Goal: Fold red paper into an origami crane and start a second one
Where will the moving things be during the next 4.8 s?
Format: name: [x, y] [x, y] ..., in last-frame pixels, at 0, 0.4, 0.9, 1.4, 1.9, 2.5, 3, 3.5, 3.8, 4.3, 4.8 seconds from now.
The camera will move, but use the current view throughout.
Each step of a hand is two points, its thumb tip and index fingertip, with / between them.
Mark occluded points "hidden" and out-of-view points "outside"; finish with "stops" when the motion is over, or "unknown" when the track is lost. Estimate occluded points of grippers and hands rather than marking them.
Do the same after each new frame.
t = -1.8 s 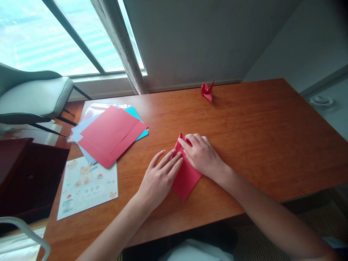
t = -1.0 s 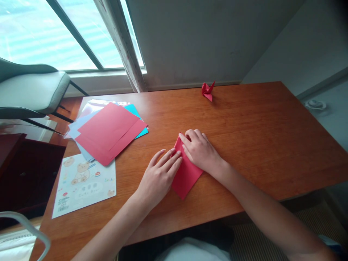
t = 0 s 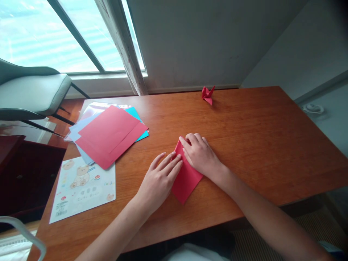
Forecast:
right hand: [184, 148]/[180, 138] [184, 149]/[180, 139] [184, 148]/[180, 138] [184, 149]/[180, 138] [184, 148]/[180, 138] [183, 146]/[180, 136] [184, 148]/[180, 137] [184, 147]/[180, 137] [185, 148]/[179, 140] [182, 152]/[177, 146] [184, 157]/[173, 154]

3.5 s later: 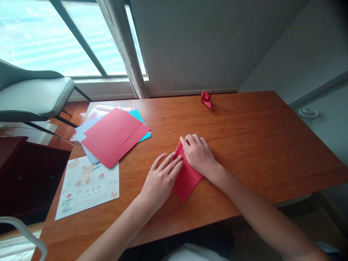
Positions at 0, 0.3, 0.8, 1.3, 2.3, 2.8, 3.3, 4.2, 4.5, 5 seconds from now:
creased red origami paper: [183, 170] [183, 170] [183, 169] [183, 169] [183, 168] [183, 169] [183, 169] [178, 169] [175, 170] [183, 170]
left hand: [174, 172]/[184, 163] [175, 172]/[184, 162] [175, 171]/[184, 162] [175, 171]/[183, 164] [173, 172]/[183, 162] [174, 171]/[183, 162] [175, 172]/[183, 163] [164, 158]/[167, 155] [159, 152]/[155, 142] [169, 167]/[175, 159]
right hand: [185, 147]/[181, 138] [185, 148]/[180, 141] [183, 152]/[178, 147] [185, 157]/[174, 154] [194, 140]/[185, 132] [188, 146]/[180, 140] [186, 158]/[174, 155] [190, 153]/[185, 140] [191, 161]/[191, 142] [201, 170]/[207, 149]

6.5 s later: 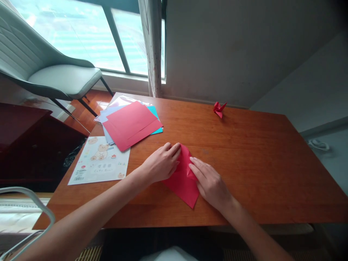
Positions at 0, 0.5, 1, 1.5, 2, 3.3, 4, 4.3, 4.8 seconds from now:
left hand: [179, 164]/[177, 159] [177, 161]/[179, 155] [176, 161]/[180, 154] [176, 161]/[180, 152] [176, 161]/[180, 152] [177, 160]/[180, 151] [184, 171]/[185, 154] stops
right hand: [198, 174]/[188, 165] [198, 175]/[187, 165] [193, 178]/[185, 173] [192, 179]/[184, 174] [194, 172]/[186, 160] [192, 173]/[181, 167] stops

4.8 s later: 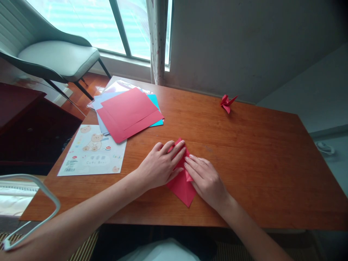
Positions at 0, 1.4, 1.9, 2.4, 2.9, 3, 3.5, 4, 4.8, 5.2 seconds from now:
left hand: [183, 168]/[186, 150] [182, 167]/[183, 147] [181, 169]/[186, 153] [178, 168]/[190, 155] [177, 159]/[185, 141] [177, 158]/[185, 140] [176, 158]/[188, 150] [177, 159]/[191, 154] [178, 151]/[176, 136] [180, 161]/[180, 145]
right hand: [191, 173]/[183, 165] [192, 173]/[182, 165] [191, 173]/[182, 165] [190, 172]/[181, 163] [191, 172]/[183, 164] [191, 172]/[182, 164] [190, 172]/[182, 163] [190, 173]/[183, 163] [193, 167]/[186, 156] [207, 156]/[206, 144]

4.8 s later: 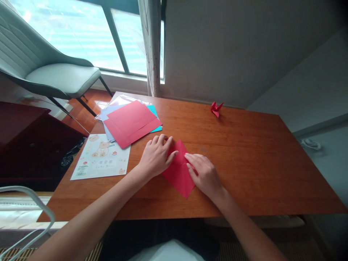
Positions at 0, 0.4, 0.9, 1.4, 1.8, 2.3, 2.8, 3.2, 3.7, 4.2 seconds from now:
left hand: [176, 152]/[173, 140] [178, 161]/[178, 147] [170, 156]/[170, 142] [172, 154]/[172, 145] [173, 162]/[176, 146] [172, 169]/[183, 151] [170, 169]/[180, 152] [170, 171]/[181, 154] [173, 171]/[181, 156] [174, 171]/[181, 157]
right hand: [190, 166]/[184, 156] [202, 155]/[200, 145] [188, 158]/[181, 150] [185, 158]/[182, 149] [182, 160]/[181, 149] [183, 152]/[182, 145] [183, 153]/[182, 142] [185, 155]/[180, 145] stops

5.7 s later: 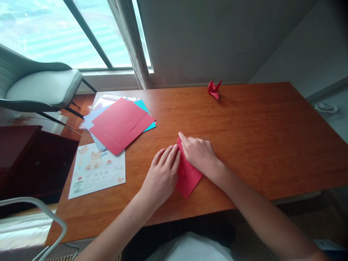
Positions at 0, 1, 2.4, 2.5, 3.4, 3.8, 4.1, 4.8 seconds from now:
left hand: [175, 169]/[181, 152] [177, 170]/[182, 152] [176, 172]/[180, 158] [175, 171]/[180, 160] [177, 170]/[184, 152] [174, 169]/[182, 155] [170, 161]/[174, 153] [171, 166]/[179, 155]
right hand: [184, 144]/[181, 132] [185, 146]/[181, 134] [185, 146]/[181, 134] [185, 146]/[181, 134] [185, 144]/[181, 133] [186, 154]/[180, 147] [201, 149]/[200, 142] [186, 163]/[181, 152]

